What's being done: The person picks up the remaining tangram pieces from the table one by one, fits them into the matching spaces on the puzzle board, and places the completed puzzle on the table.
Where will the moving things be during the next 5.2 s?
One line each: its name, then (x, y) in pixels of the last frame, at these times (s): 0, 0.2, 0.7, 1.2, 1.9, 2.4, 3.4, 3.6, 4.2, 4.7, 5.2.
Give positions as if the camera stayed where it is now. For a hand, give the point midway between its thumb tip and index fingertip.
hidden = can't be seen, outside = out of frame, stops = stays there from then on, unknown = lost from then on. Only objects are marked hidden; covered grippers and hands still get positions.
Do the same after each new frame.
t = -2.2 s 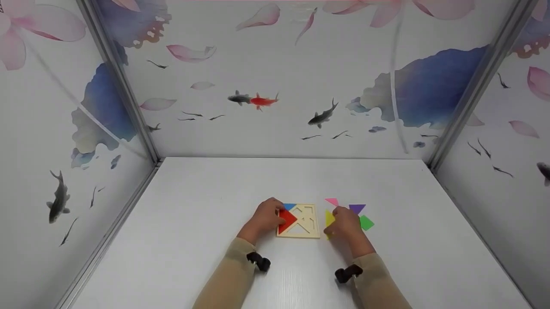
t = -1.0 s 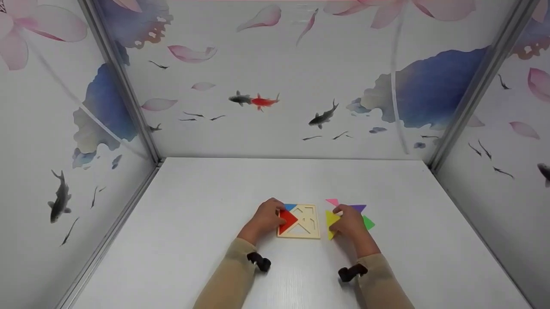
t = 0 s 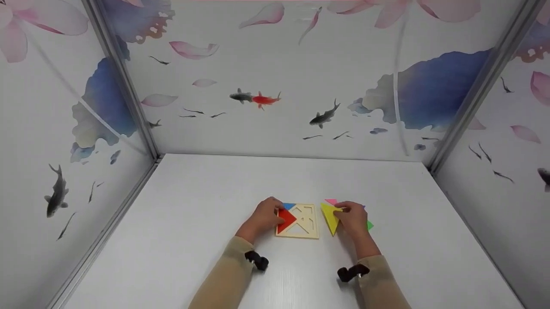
large yellow triangle piece: (332, 215) (332, 215) (332, 210) (326, 209) (322, 211) (316, 212) (310, 216) (309, 217) (306, 219) (304, 221) (301, 223)
right hand: (340, 210) (339, 208) (339, 203) (334, 203) (329, 202) (323, 202) (315, 207) (314, 208) (311, 209) (308, 211) (306, 212)

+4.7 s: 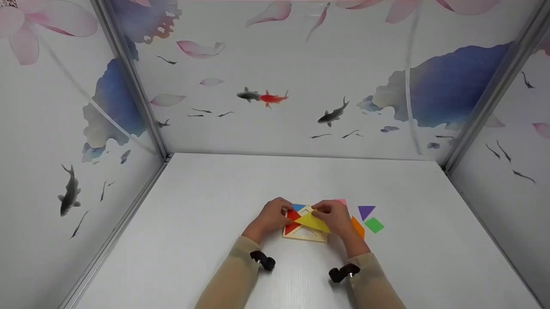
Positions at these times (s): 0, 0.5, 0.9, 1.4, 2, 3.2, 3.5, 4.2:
large yellow triangle piece: (312, 221) (309, 224) (308, 225) (306, 227) (304, 230) stops
right hand: (316, 211) (314, 212) (312, 214) (310, 216) (308, 219) stops

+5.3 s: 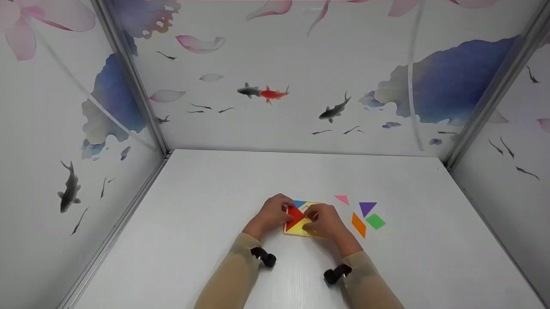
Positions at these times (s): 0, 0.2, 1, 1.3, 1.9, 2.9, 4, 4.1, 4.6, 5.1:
right hand: (307, 222) (307, 221) (309, 217) (311, 216) (313, 213) (340, 212) (359, 219) (359, 220) (361, 221) (356, 216)

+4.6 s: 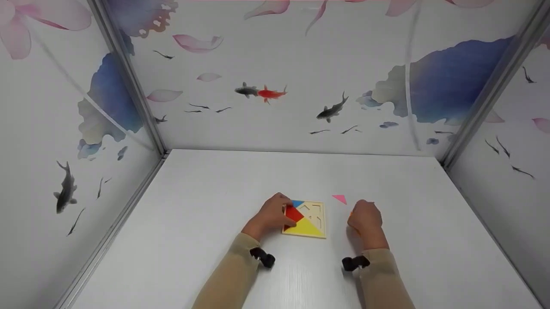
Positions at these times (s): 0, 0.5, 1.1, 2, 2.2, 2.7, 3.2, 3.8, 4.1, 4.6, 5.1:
orange parallelogram piece: (352, 217) hidden hidden (352, 215) (350, 216) (345, 215) (341, 213) (340, 213) (340, 213) (337, 213) (333, 212)
right hand: (358, 220) (354, 216) (357, 214) (356, 209) (354, 209) (349, 208) (346, 207) (344, 206) (343, 206) (341, 206) (336, 207)

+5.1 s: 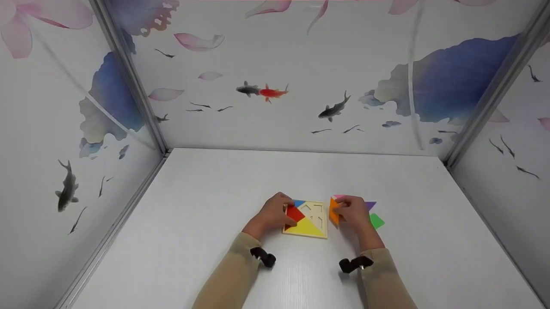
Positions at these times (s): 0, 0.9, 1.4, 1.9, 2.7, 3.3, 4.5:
orange parallelogram piece: (334, 212) (330, 214) (329, 214) (327, 214) (325, 214) (323, 215) (321, 217)
right hand: (338, 207) (334, 208) (333, 209) (332, 209) (330, 209) (328, 210) (324, 212)

